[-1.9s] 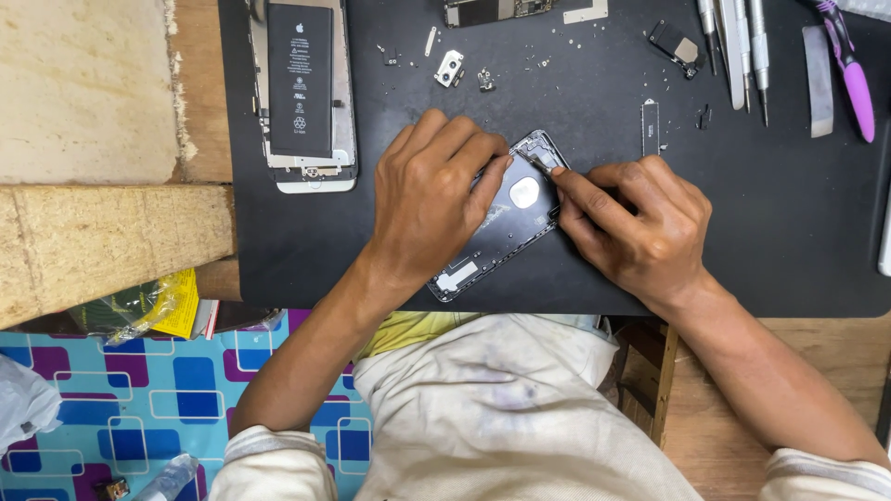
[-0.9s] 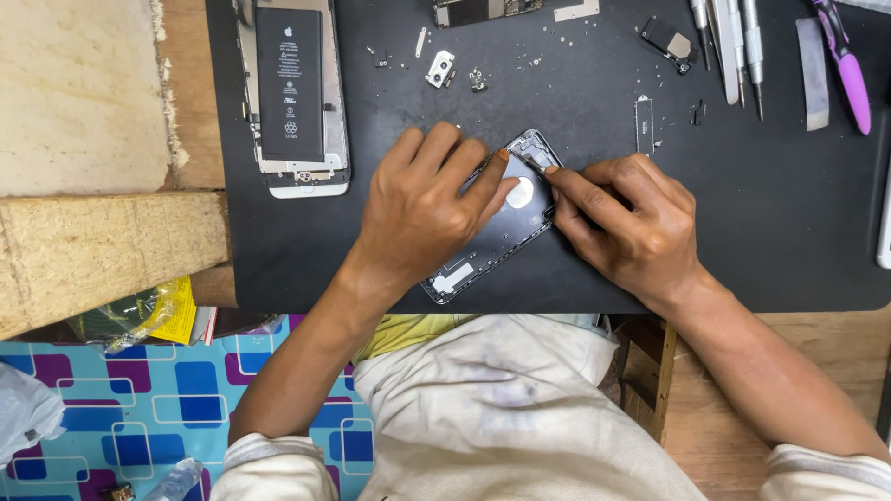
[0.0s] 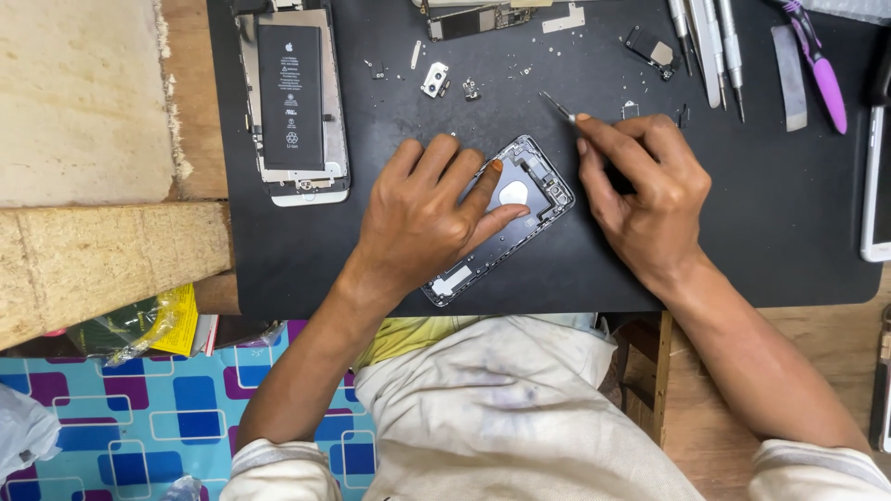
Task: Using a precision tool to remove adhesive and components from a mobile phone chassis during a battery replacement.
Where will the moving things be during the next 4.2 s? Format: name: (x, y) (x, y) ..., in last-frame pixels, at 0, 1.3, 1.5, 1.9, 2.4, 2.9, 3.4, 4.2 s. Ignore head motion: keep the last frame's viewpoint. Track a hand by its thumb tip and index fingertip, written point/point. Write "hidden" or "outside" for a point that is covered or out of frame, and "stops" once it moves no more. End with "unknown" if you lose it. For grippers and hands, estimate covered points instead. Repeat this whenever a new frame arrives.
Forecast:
silver precision screwdriver: (581, 127) (582, 139) (579, 140) (580, 138) (587, 144) (585, 211) (539, 238) (532, 223)
left hand: (535, 204)/(490, 167) (533, 204)/(499, 167) (531, 200)/(505, 156) (527, 195)/(503, 150) (463, 155)/(487, 151) (437, 217)/(437, 203) (493, 315)/(427, 211) (491, 288)/(434, 209)
right hand: (588, 135)/(582, 117) (586, 145)/(582, 134) (583, 146)/(579, 133) (583, 145)/(578, 133) (594, 146)/(588, 135) (571, 206)/(580, 199) (530, 233)/(535, 223) (524, 220)/(527, 206)

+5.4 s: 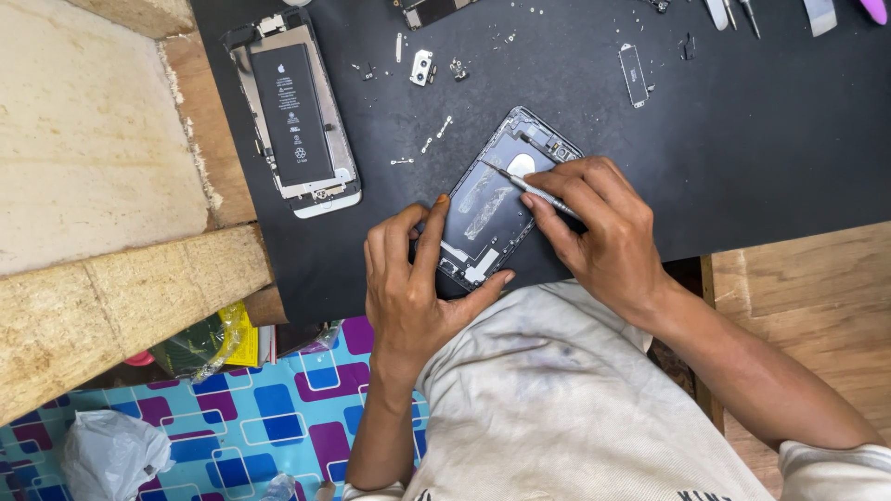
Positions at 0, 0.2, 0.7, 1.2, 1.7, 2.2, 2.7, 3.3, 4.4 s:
gray phone chassis: (498, 199) (498, 199) (498, 200) (498, 200) (499, 200) (499, 203) (494, 187) (485, 190) (496, 177)
silver precision screwdriver: (537, 193) (535, 195) (534, 192) (534, 191) (533, 192) (535, 193) (573, 181) (523, 140) (522, 217)
left hand: (512, 266)/(444, 202) (510, 268)/(444, 201) (511, 268)/(445, 201) (514, 269)/(445, 200) (511, 267)/(445, 201) (511, 267)/(445, 203) (503, 248)/(439, 201) (501, 256)/(437, 203) (465, 216)/(455, 196)
right hand: (528, 195)/(529, 177) (523, 197)/(524, 179) (525, 194)/(532, 183) (523, 192)/(538, 184) (515, 197)/(539, 174) (523, 195)/(539, 184) (557, 176)/(573, 178) (510, 142)/(505, 134) (514, 209)/(513, 214)

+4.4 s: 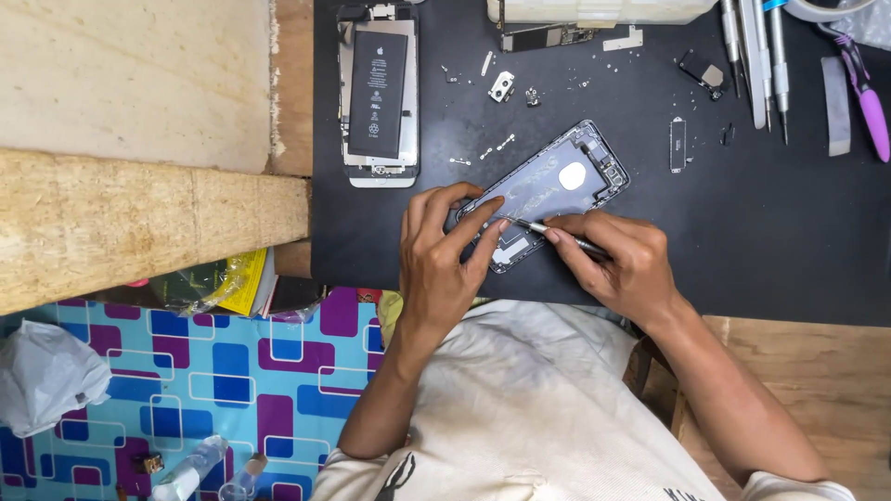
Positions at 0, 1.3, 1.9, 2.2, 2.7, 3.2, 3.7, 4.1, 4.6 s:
silver precision screwdriver: (554, 235) (555, 235) (620, 189) (617, 184) (614, 182) (612, 182) stops
left hand: (505, 221)/(502, 201) (500, 220)/(502, 197) (536, 257)/(499, 192) (536, 258)/(499, 194) (537, 258)/(500, 194) (536, 258)/(501, 197) (537, 259)/(502, 213) (536, 257)/(500, 218) (537, 258)/(502, 224)
right hand: (549, 227)/(547, 231) (545, 229)/(540, 226) (608, 182)/(618, 176) (605, 175)/(611, 170) (601, 177)/(607, 170) (598, 176)/(604, 169) (594, 172)/(600, 171) (588, 173)/(608, 173) (597, 169)/(610, 175)

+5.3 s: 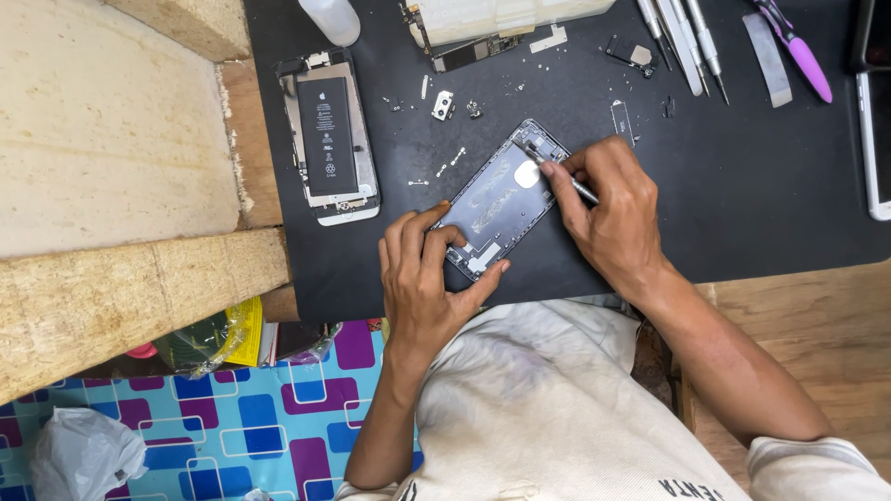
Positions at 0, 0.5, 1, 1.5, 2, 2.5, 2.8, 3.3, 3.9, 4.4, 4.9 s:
gray phone chassis: (501, 200) (501, 201) (500, 201) (501, 201) (500, 200) (499, 199) (499, 199) (502, 200) (502, 199) (497, 204) (509, 220)
silver precision screwdriver: (560, 175) (559, 175) (559, 174) (559, 173) (572, 171) (568, 168) (568, 167) (572, 169) (543, 190) (570, 177) (577, 188)
left hand: (506, 261)/(464, 244) (505, 262)/(463, 247) (505, 261)/(462, 250) (506, 262)/(464, 249) (506, 262)/(462, 242) (504, 260)/(459, 246) (504, 259)/(459, 247) (505, 261)/(460, 248) (505, 261)/(460, 249) (505, 264)/(460, 249) (527, 309)/(470, 255)
right hand: (546, 164)/(564, 171) (547, 162)/(566, 174) (545, 163)/(564, 171) (541, 166)/(564, 164) (557, 161)/(574, 163) (553, 158)/(571, 160) (549, 158)/(567, 159) (553, 157)/(568, 158) (528, 181)/(543, 187) (580, 157)/(578, 162) (573, 186)/(559, 173)

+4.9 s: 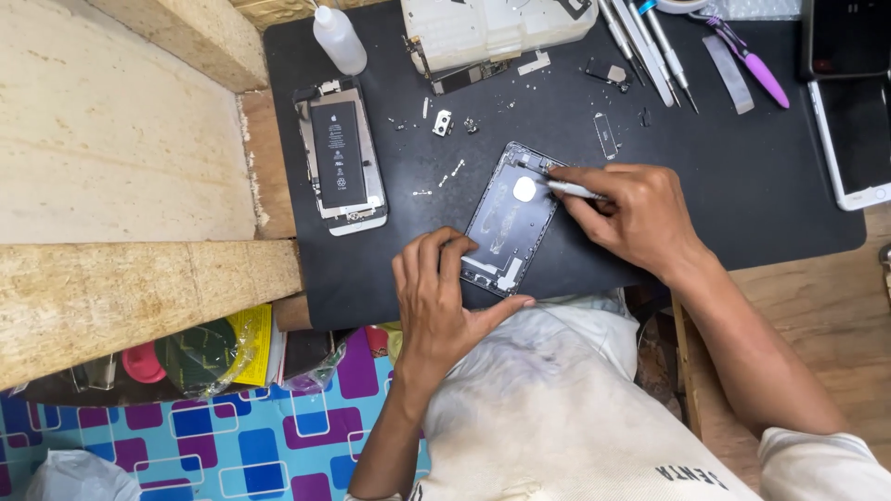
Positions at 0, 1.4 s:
gray phone chassis: (510, 218) (538, 232)
left hand: (530, 301)/(475, 252) (540, 306)/(514, 274)

